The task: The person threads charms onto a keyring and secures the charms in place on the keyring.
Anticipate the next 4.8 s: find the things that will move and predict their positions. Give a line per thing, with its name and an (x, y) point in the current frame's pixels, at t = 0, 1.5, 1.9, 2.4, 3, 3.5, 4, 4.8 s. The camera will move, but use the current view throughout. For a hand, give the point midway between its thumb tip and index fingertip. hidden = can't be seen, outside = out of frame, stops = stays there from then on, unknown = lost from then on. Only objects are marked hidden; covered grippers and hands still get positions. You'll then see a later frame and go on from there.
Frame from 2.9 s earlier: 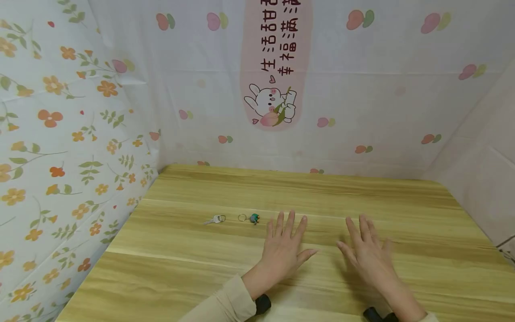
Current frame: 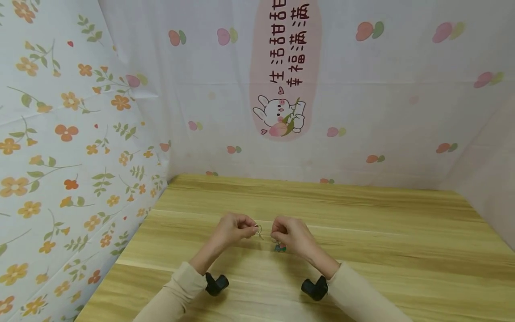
silver keys on a keyring: (257, 230) (301, 252) (301, 255) (302, 255) (303, 256) stops
teal charm with metal ring: (279, 247) (312, 262) (309, 267) (308, 267) (308, 270) (307, 275) (306, 276) (311, 281)
left hand: (260, 232) (300, 252) (303, 256) (304, 258) stops
right hand: (275, 236) (314, 249) (314, 252) (313, 254) (315, 255) stops

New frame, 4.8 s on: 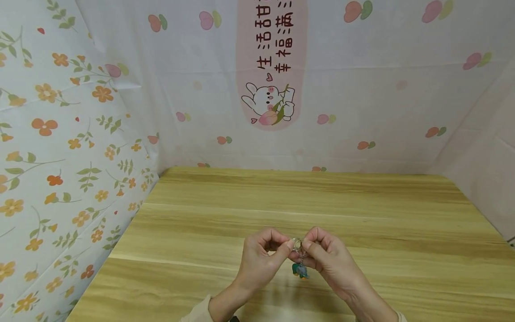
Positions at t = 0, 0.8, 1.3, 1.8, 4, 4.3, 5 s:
silver keys on a keyring: (295, 245) (294, 245) (294, 248) (295, 250) hidden (301, 253) (303, 253)

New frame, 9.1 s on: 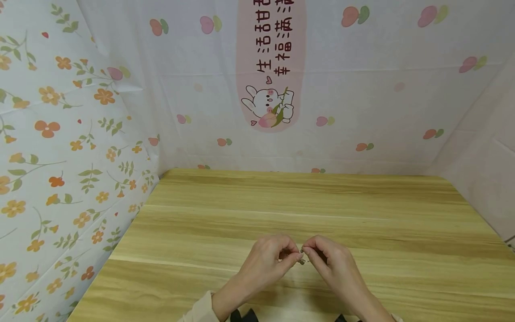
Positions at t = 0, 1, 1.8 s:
silver keys on a keyring: (301, 259) (299, 256) (294, 246)
left hand: (303, 259) (302, 253) (297, 243)
right hand: (307, 253) (307, 252) (317, 247)

